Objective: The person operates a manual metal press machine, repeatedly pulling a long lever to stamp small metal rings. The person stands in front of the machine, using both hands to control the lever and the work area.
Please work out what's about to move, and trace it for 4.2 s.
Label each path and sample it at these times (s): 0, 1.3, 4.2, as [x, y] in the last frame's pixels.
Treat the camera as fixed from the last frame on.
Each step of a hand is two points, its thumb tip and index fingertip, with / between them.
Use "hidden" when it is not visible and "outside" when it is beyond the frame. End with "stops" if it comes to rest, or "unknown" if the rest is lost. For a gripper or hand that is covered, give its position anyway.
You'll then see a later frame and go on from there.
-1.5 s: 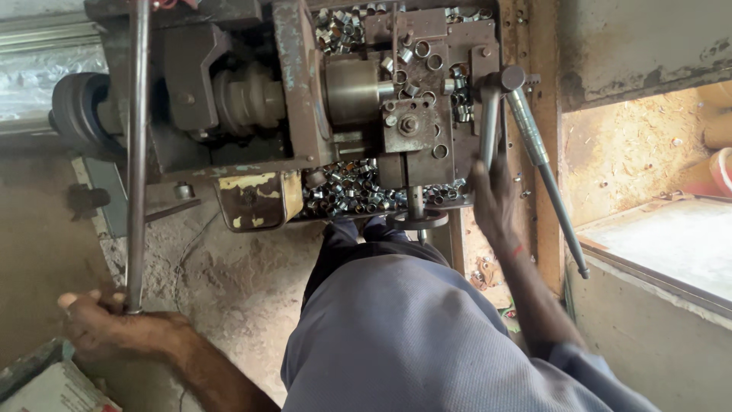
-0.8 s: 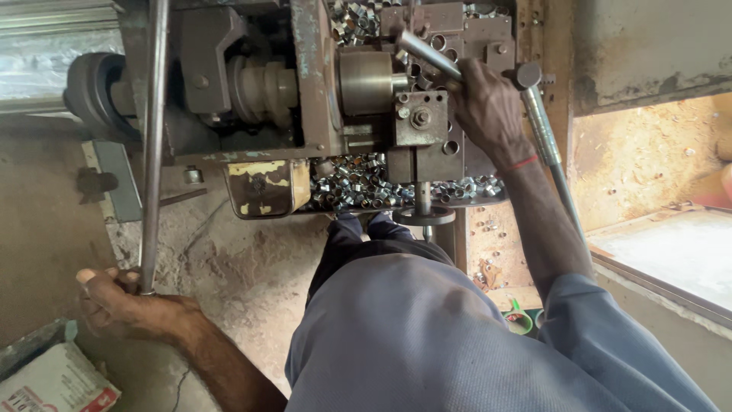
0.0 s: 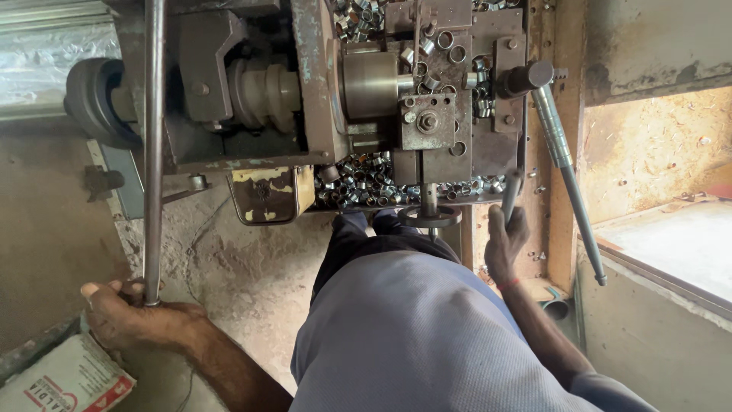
long steel lever: [154, 149] [170, 125] [145, 140]
black handwheel: [430, 215] [437, 193] [453, 184]
left hand: [89, 288]/[114, 288] [141, 249]/[57, 284] [80, 267]/[57, 271]
right hand: [496, 206]/[497, 214] [435, 218]/[438, 203] [510, 189]/[476, 215]

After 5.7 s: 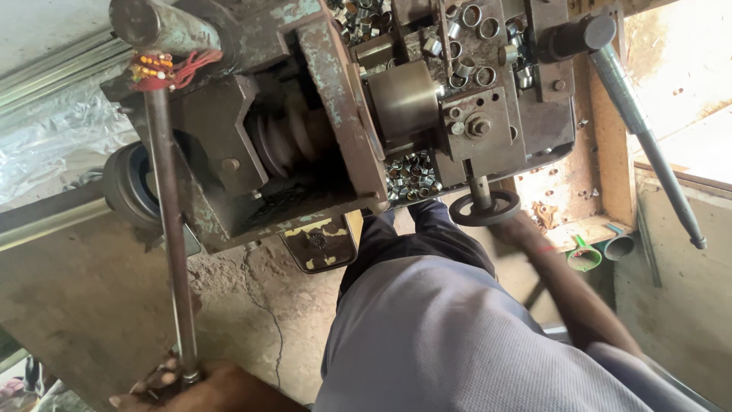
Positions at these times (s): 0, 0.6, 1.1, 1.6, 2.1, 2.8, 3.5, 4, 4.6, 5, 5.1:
left hand: [164, 374]/[125, 401] [151, 380]/[112, 403] [152, 389]/[118, 402] [141, 385]/[121, 389] [145, 381]/[116, 391] [145, 379]/[126, 380] [141, 389]/[116, 392] [143, 398]/[111, 405] [148, 399]/[107, 401] [142, 389]/[107, 401] [148, 386]/[112, 402]
right hand: [478, 217]/[480, 206] [493, 216]/[489, 209] [541, 188]/[502, 201] [541, 184]/[497, 196] [479, 213]/[477, 208] [465, 220]/[468, 222] [535, 191]/[498, 201] [544, 184]/[500, 196] [457, 220]/[461, 222] [471, 232]/[469, 235] [468, 221]/[466, 216]

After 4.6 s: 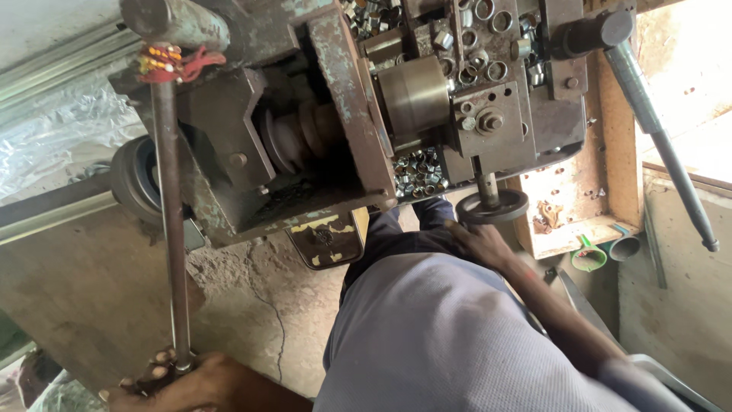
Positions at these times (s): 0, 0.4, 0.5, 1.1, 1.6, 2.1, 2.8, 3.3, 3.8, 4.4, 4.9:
left hand: [153, 389]/[113, 390] [147, 379]/[113, 390] [153, 376]/[118, 391] [151, 383]/[109, 394] [112, 391]/[132, 376] [113, 391]/[136, 377] [156, 379]/[120, 390] [145, 365]/[104, 389] [146, 375]/[101, 394] [113, 395]/[113, 369] [136, 373]/[105, 382]
right hand: [463, 218]/[467, 221] [477, 231]/[474, 235] [474, 220]/[471, 215] [495, 214]/[498, 197] [551, 186]/[509, 197] [550, 185]/[509, 196] [474, 231]/[467, 224] [483, 227]/[481, 222] [520, 203]/[493, 216] [546, 180]/[504, 192] [469, 215]/[469, 222]

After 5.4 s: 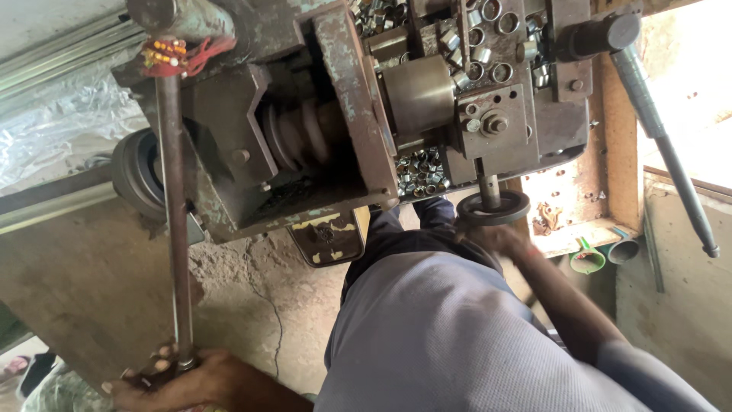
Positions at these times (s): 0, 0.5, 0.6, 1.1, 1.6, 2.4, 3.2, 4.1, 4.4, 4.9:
left hand: [168, 372]/[126, 389] [135, 367]/[103, 385] [141, 374]/[108, 388] [121, 391]/[126, 374] [109, 387]/[132, 369] [151, 349]/[140, 348] [135, 393]/[128, 371] [113, 391]/[136, 377] [116, 390]/[132, 375] [129, 384]/[123, 375]
right hand: [473, 219]/[470, 226] [503, 230]/[494, 232] [510, 214]/[503, 208] [553, 186]/[512, 196] [553, 181]/[508, 193] [519, 223]/[506, 221] [510, 216]/[501, 206] [557, 183]/[509, 196] [505, 211]/[497, 213] [484, 233]/[477, 237]

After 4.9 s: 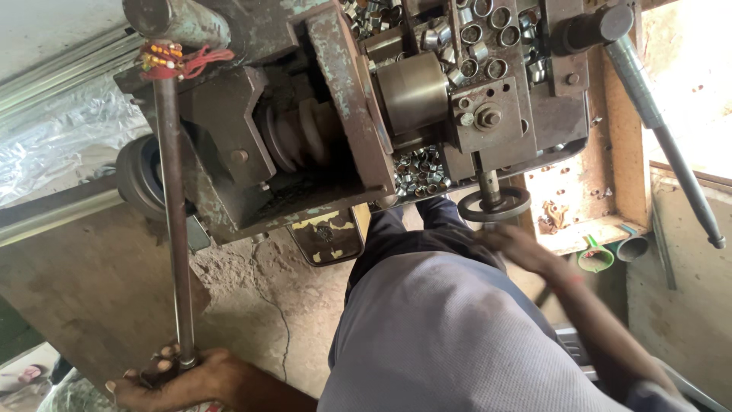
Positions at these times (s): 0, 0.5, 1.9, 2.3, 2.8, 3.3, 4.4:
left hand: [131, 378]/[125, 369] [146, 369]/[128, 367] [115, 382]/[129, 364] [113, 384]/[129, 368] [121, 378]/[117, 365] [147, 369]/[119, 372] [144, 372]/[131, 368]
right hand: [486, 231]/[479, 234] [476, 220]/[475, 212] [498, 209]/[486, 220] [512, 226]/[502, 225] [487, 217]/[482, 217] [484, 217]/[477, 228] [492, 213]/[483, 222]

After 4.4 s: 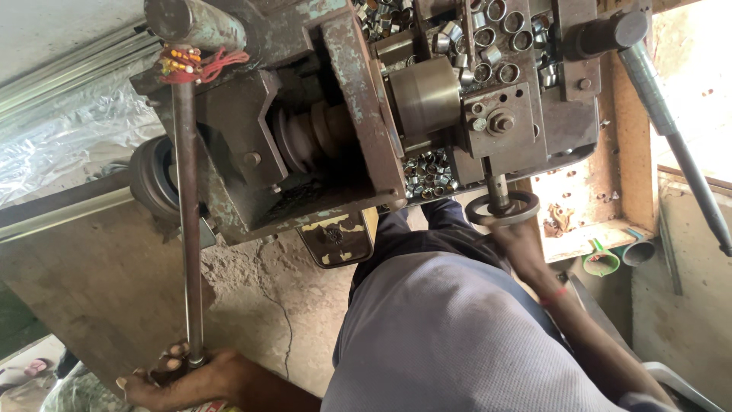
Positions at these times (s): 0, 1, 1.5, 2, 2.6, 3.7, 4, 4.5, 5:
left hand: [152, 375]/[140, 371] [120, 386]/[142, 369] [125, 381]/[135, 374] [123, 384]/[137, 370] [130, 382]/[129, 371] [157, 380]/[134, 379] [120, 385]/[135, 368] [119, 386]/[140, 368] [119, 391]/[137, 370]
right hand: [496, 217]/[486, 226] [488, 231]/[492, 215] [536, 203]/[512, 203] [564, 185]/[517, 197] [489, 213]/[487, 214] [484, 222]/[483, 219] [556, 193]/[516, 199] [560, 186]/[516, 196] [516, 216]/[507, 214]

